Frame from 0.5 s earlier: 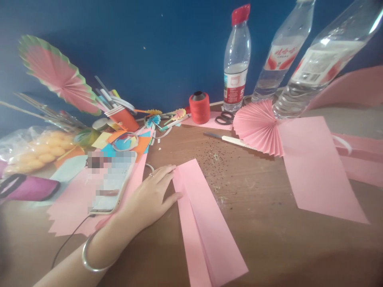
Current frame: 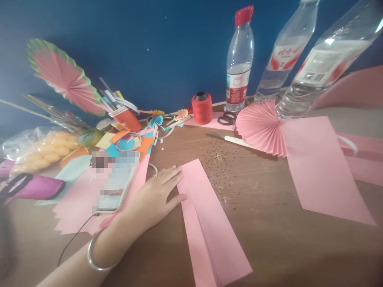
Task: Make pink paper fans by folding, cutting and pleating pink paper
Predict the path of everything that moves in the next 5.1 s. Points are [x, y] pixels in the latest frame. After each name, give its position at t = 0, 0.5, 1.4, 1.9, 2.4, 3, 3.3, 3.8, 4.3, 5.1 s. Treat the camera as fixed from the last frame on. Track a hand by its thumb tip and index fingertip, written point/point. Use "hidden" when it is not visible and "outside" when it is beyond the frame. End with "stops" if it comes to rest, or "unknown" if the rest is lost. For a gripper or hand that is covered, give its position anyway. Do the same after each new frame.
folded pink paper strip: [211, 223] [211, 224] [211, 227] [210, 226] [209, 223] [199, 200] [200, 199] [201, 200] [203, 213] [201, 198]
left hand: [184, 195]/[184, 174] [190, 203]/[184, 175] [198, 220]/[184, 173] [198, 215]/[188, 181] [207, 244]/[189, 182] [202, 227]/[188, 178] [200, 221]/[189, 175] [202, 220]/[190, 176] [208, 230]/[190, 176] [193, 231]/[190, 181]

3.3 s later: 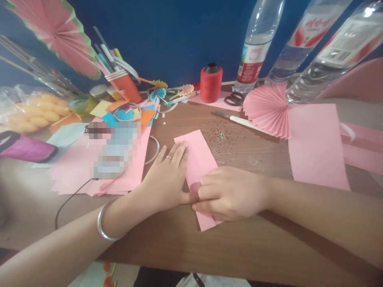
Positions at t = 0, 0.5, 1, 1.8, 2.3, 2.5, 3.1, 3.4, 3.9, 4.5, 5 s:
folded pink paper strip: [199, 171] [199, 172] [201, 183] [200, 170] [198, 163] [208, 149] [202, 145] [194, 159] [207, 192] [198, 176] [199, 175]
left hand: [197, 190]/[189, 149] [198, 190]/[190, 150] [203, 198]/[190, 151] [189, 199]/[190, 155] [185, 168]/[182, 143] [181, 164]/[179, 152] [177, 159]/[183, 158] [174, 155]/[179, 164] [187, 174]/[191, 177] [176, 160]/[177, 168] [174, 167]/[184, 169]
right hand: [203, 210]/[199, 208] [206, 220]/[205, 218] [205, 178]/[198, 168] [195, 220]/[203, 208] [194, 221]/[200, 201] [203, 189]/[212, 179] [217, 154]/[218, 161] [213, 151]/[213, 156] [214, 168]/[216, 177] [228, 135]/[234, 145] [217, 155]/[216, 161]

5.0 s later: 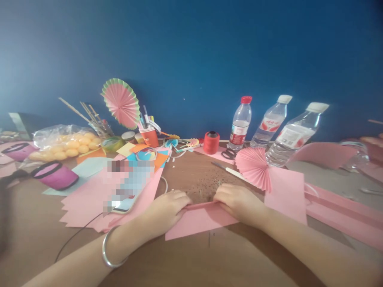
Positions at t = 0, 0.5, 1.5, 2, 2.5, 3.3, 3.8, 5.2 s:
folded pink paper strip: [202, 218] [204, 219] [206, 211] [210, 207] [208, 205] [209, 200] [204, 203] [221, 143]
left hand: [182, 208]/[190, 211] [171, 224]/[186, 220] [184, 203]/[190, 205] [185, 216]/[191, 222] [187, 203]/[191, 208] [192, 202]/[196, 202] [192, 199]/[197, 200] [216, 131]/[216, 116]
right hand: [218, 201]/[218, 206] [213, 212]/[212, 215] [225, 200]/[227, 203] [231, 211]/[227, 216] [228, 199]/[226, 202] [229, 198]/[229, 203] [215, 205]/[214, 197] [221, 133]/[220, 152]

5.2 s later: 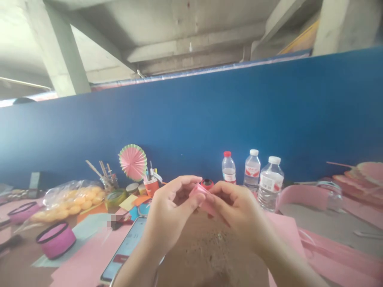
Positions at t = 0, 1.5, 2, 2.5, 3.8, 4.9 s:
folded pink paper strip: [205, 201] [219, 249] [216, 255] [215, 255] [220, 256] [209, 230]
left hand: [201, 193]/[201, 184] [204, 213]/[204, 197] [210, 217]/[212, 204] [207, 217]/[213, 202] [194, 202]/[196, 205] [200, 220]/[202, 238]
right hand: [203, 195]/[206, 206] [207, 210]/[208, 212] [208, 213]/[212, 219] [206, 210]/[211, 215] [199, 216]/[201, 225] [222, 218]/[223, 239]

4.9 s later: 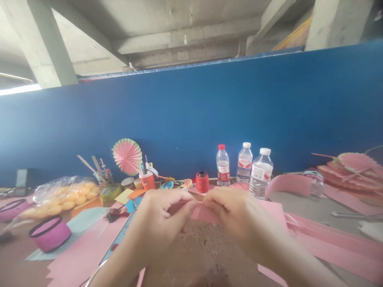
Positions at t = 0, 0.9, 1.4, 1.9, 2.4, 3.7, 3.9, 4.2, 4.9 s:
folded pink paper strip: [202, 212] [200, 213] [201, 202] [219, 185] [207, 178] [218, 183] [217, 185] [219, 188] [222, 197]
left hand: [193, 203]/[195, 220] [187, 206]/[190, 218] [188, 203]/[193, 210] [200, 193]/[203, 212] [210, 190]/[208, 200] [212, 192]/[210, 214] [211, 192]/[210, 215] [214, 196]/[212, 218] [218, 208]/[218, 221]
right hand: [214, 202]/[215, 220] [226, 211]/[216, 219] [216, 200]/[212, 210] [220, 191]/[208, 192] [206, 180]/[205, 187] [209, 192]/[211, 195] [209, 191]/[212, 191] [215, 180]/[220, 185] [240, 160]/[243, 166]

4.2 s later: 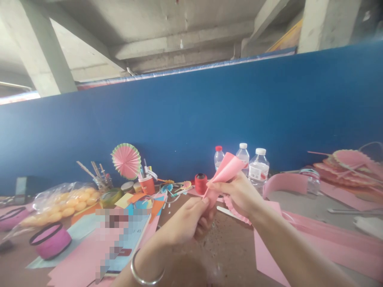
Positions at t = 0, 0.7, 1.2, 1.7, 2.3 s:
folded pink paper strip: [215, 189] [218, 197] [208, 190] [217, 206] [211, 238]
left hand: [210, 197]/[209, 219] [214, 209]/[215, 221] [211, 194]/[208, 208] [213, 208]/[212, 226] [206, 239]/[205, 232]
right hand: [211, 181]/[216, 186] [235, 161]/[238, 167] [205, 192]/[211, 203] [247, 160]/[251, 170] [224, 232]/[232, 243]

